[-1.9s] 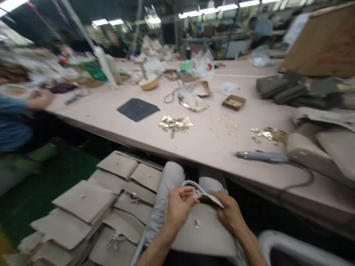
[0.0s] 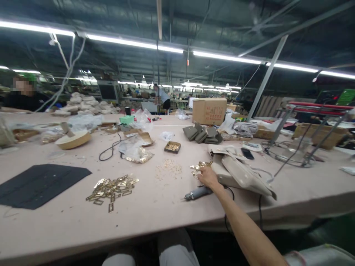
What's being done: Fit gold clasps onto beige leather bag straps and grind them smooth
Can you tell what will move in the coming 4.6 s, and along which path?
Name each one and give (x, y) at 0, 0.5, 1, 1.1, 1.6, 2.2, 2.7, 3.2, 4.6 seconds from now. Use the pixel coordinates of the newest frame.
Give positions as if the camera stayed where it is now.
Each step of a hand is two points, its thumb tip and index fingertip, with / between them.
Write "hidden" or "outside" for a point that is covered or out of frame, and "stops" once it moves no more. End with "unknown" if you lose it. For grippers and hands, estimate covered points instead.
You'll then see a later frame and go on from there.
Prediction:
gold rectangular clasp: hidden hidden (185, 206) (180, 228) outside outside outside outside outside
right hand: (199, 173)/(199, 173) (195, 175)/(196, 177) (186, 208)/(184, 204) (183, 229)/(179, 225) outside outside outside outside outside

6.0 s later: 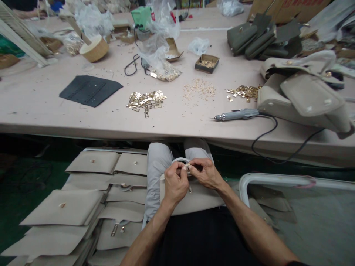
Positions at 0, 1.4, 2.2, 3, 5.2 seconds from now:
beige leather handbag: (191, 194) (192, 194) (193, 196) (185, 186) hidden
gold rectangular clasp: (188, 170) (189, 164) (190, 163) (179, 147) (175, 136)
left hand: (186, 167)/(187, 170) (191, 166)/(190, 167) (194, 166)/(192, 165) (184, 164)/(186, 169) unknown
right hand: (190, 167)/(188, 171) (191, 159)/(190, 164) (189, 160)/(189, 163) (179, 145)/(180, 149) (173, 133)/(175, 131)

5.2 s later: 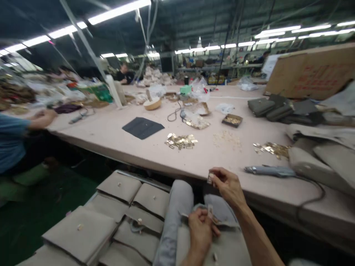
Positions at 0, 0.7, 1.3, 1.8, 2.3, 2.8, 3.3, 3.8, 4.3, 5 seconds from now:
gold rectangular clasp: (210, 178) (215, 211) (214, 214) (215, 214) (216, 213) (216, 213) (217, 215) (217, 214) (213, 213) (212, 214)
right hand: (210, 175)/(210, 173) (215, 205)/(217, 208) (215, 206)/(216, 208) (215, 206)/(215, 208) (218, 209)/(215, 208) (218, 210)/(215, 209) (219, 211)/(216, 210) (216, 208)/(215, 211) unknown

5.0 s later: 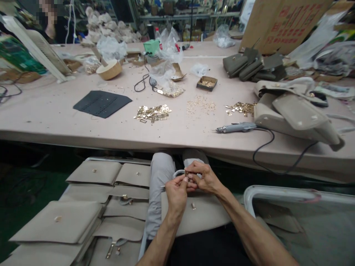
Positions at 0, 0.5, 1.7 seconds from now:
beige leather handbag: (194, 208) (195, 207) (196, 194)
right hand: (189, 174)/(184, 175) (189, 174)/(184, 174) (239, 122)/(248, 126)

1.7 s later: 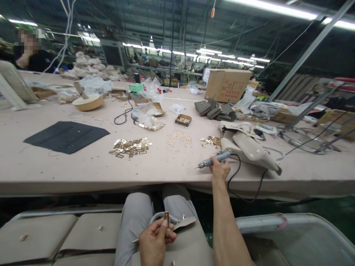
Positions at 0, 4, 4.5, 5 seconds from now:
beige leather handbag: (177, 248) hidden hidden (180, 233)
gray corded electric rotary tool: (215, 159) (209, 151) stops
right hand: (211, 156)/(219, 158) (211, 141)/(211, 147) stops

